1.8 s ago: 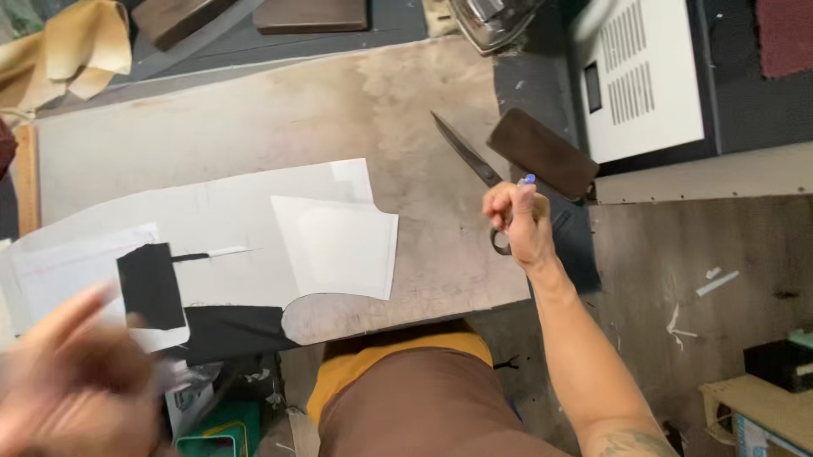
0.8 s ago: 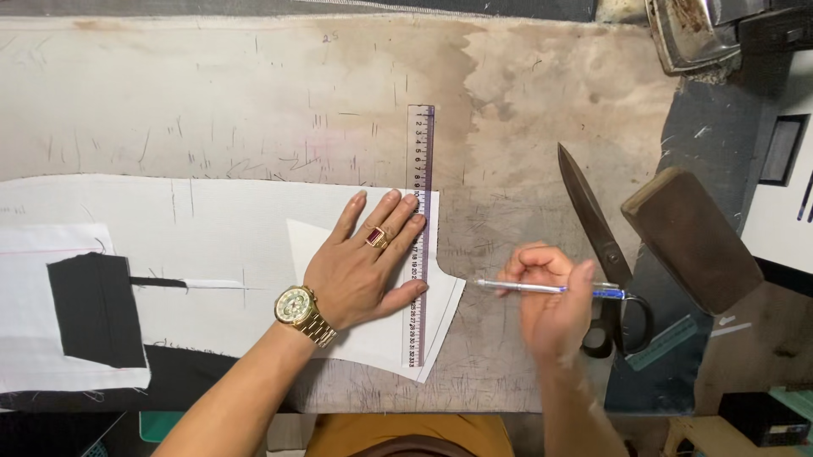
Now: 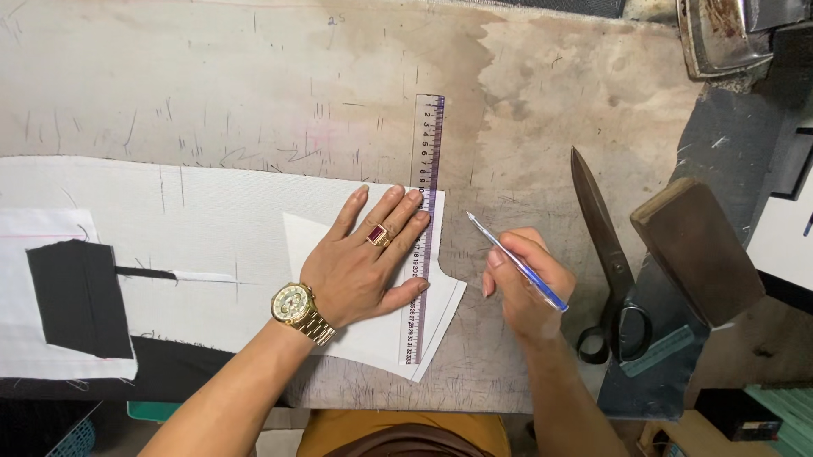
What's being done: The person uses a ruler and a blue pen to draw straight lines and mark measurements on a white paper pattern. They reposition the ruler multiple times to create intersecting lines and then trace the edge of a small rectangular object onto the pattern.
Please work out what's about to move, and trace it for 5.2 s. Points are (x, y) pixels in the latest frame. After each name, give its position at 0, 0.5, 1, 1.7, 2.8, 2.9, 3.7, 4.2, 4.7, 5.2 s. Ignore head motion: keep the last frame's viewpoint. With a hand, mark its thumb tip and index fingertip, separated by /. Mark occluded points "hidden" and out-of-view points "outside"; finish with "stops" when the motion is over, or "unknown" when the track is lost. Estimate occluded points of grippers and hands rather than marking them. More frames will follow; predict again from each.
blue ballpoint pen: (517, 261) (515, 264) (529, 261) (522, 252) (477, 240) (468, 263) (481, 277) (523, 327) (580, 260) (550, 206)
clear straight ruler: (422, 230) (421, 230) (422, 229) hidden (421, 229) (420, 230) (421, 231) (417, 232) (343, 267) (347, 246)
large dark tailor's scissors: (614, 263) (614, 263) (614, 263) (614, 263) (614, 263) (614, 263) (614, 263) (614, 263) (606, 213) (567, 132)
right hand: (492, 254)/(495, 242) (492, 256)/(494, 245) (505, 249)/(509, 237) (495, 239)/(499, 233) (455, 235)/(451, 229) (450, 255)/(443, 248) (447, 272)/(441, 267) (491, 316)/(482, 306) (566, 253)/(565, 245) (525, 197)/(521, 188)

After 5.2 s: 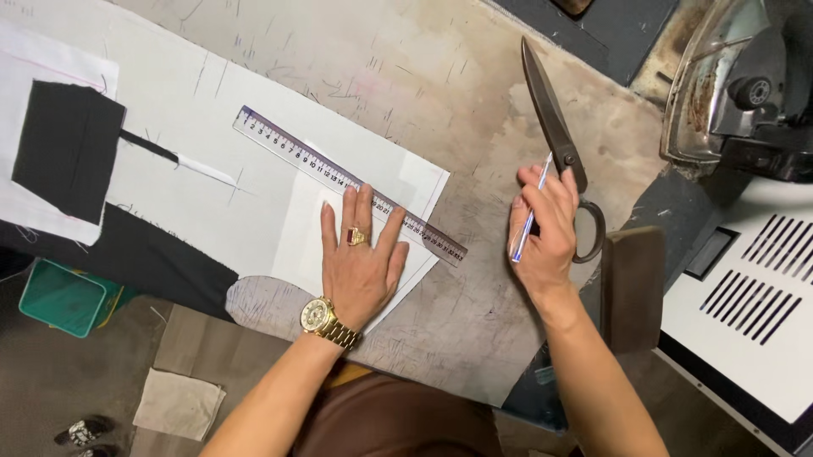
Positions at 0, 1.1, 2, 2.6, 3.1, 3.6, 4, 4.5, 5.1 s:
blue ballpoint pen: (532, 209) (486, 201) (476, 195) (512, 163) (498, 165) (494, 169) (502, 165) (496, 167) (488, 171)
clear straight ruler: (349, 187) (363, 176) (360, 176) (370, 148) stops
left hand: (408, 244)/(402, 203) (433, 248)/(439, 209) (433, 246)/(438, 208) (441, 219)/(446, 179) stops
right hand: (516, 195)/(515, 187) (458, 189)/(453, 197) (448, 186)/(443, 201) (480, 150)/(472, 171) (468, 153)/(460, 168) (463, 156)/(456, 171) (471, 155)/(468, 177) (468, 154)/(463, 176) (462, 157)/(457, 172)

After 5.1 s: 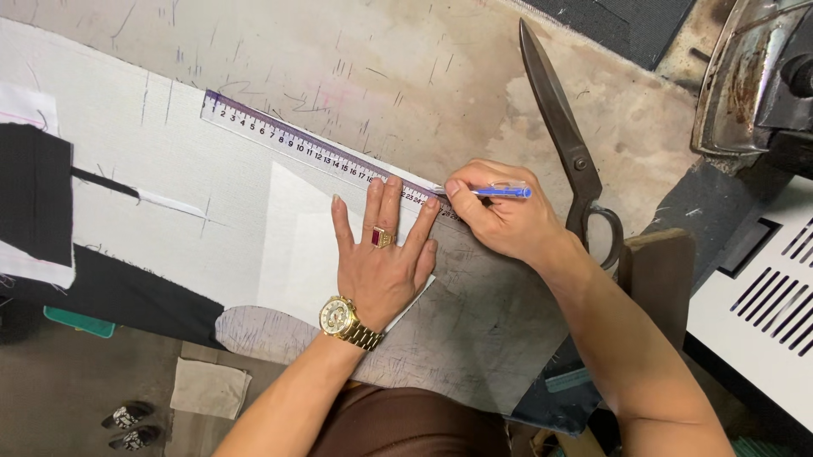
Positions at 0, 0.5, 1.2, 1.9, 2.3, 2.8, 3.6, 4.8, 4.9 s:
blue ballpoint pen: (483, 192) (487, 197) (533, 208) (437, 260) (413, 179) (439, 362) (420, 299) (426, 257) (428, 257)
clear straight ruler: (348, 164) (350, 164) (355, 164) (356, 135) (348, 21) stops
translucent curved ruler: hidden hidden hidden outside outside outside (176, 133) (172, 94) (172, 91)
left hand: (431, 239)/(438, 200) (431, 238)/(438, 199) (434, 239)/(438, 197) (341, 212)/(344, 159) outside outside (247, 182)/(259, 152) (272, 174)/(270, 139) (275, 174)/(273, 139)
right hand: (452, 177)/(447, 194) (454, 182)/(445, 195) (493, 189)/(482, 194) (418, 246)/(432, 221) (389, 164)/(415, 140) (431, 340)/(454, 331) (399, 283)/(404, 274) (406, 237)/(412, 228) (406, 237)/(413, 228)

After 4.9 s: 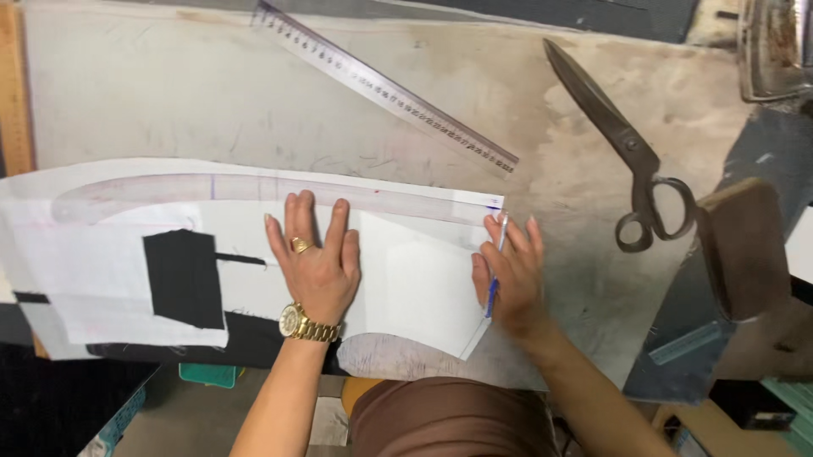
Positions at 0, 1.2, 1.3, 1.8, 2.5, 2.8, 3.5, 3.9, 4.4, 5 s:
translucent curved ruler: (276, 190) (294, 186) (293, 186) (291, 188) (293, 189) stops

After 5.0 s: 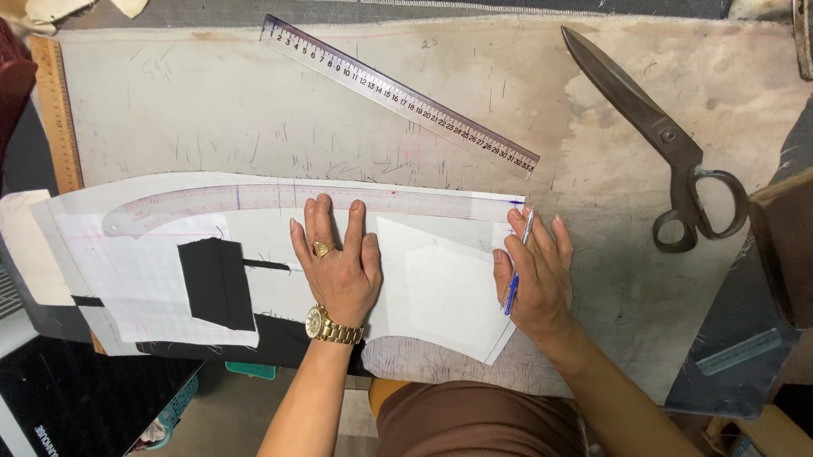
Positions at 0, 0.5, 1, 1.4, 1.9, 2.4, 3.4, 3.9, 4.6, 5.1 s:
blue ballpoint pen: (518, 261) (518, 261) (517, 262) (517, 262) (517, 262) (541, 273) (290, 177) (269, 170) (278, 176) (307, 173)
translucent curved ruler: (310, 198) (310, 198) (310, 198) (311, 197) (307, 198) (292, 201) (273, 199) stops
right hand: (498, 252)/(502, 242) (498, 252)/(501, 242) (497, 253)/(500, 243) (497, 252)/(500, 243) (497, 252)/(501, 243) (516, 255)/(512, 235) (272, 188)/(273, 188) (256, 189)/(275, 189) (259, 190)/(270, 187) (292, 196)/(315, 191)

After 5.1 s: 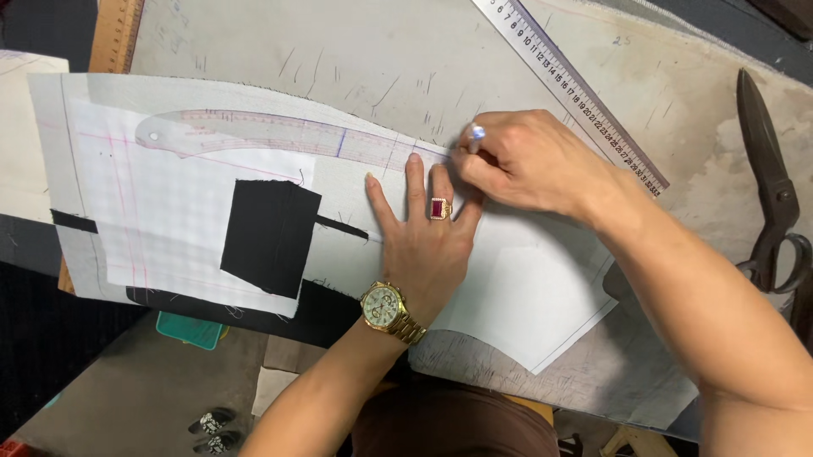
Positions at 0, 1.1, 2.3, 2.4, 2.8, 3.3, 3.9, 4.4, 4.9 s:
blue ballpoint pen: (473, 140) (591, 255) (477, 146) (452, 141) (629, 211) (623, 266) (545, 168) (584, 176) (633, 194)
left hand: (457, 217)/(472, 190) (530, 249)/(547, 210) (530, 242)/(545, 211) (529, 242)/(546, 209) (527, 238)/(543, 209) (565, 262)/(585, 223) (556, 259)/(569, 229) (565, 259)/(580, 223) (565, 257)/(579, 224)
right hand: (449, 160)/(467, 161) (576, 246)/(571, 223) (473, 171)/(483, 170) (444, 164)/(453, 165) (589, 211)/(578, 199) (607, 258)/(603, 240) (520, 175)/(502, 168) (564, 193)/(571, 194) (600, 200)/(585, 202)

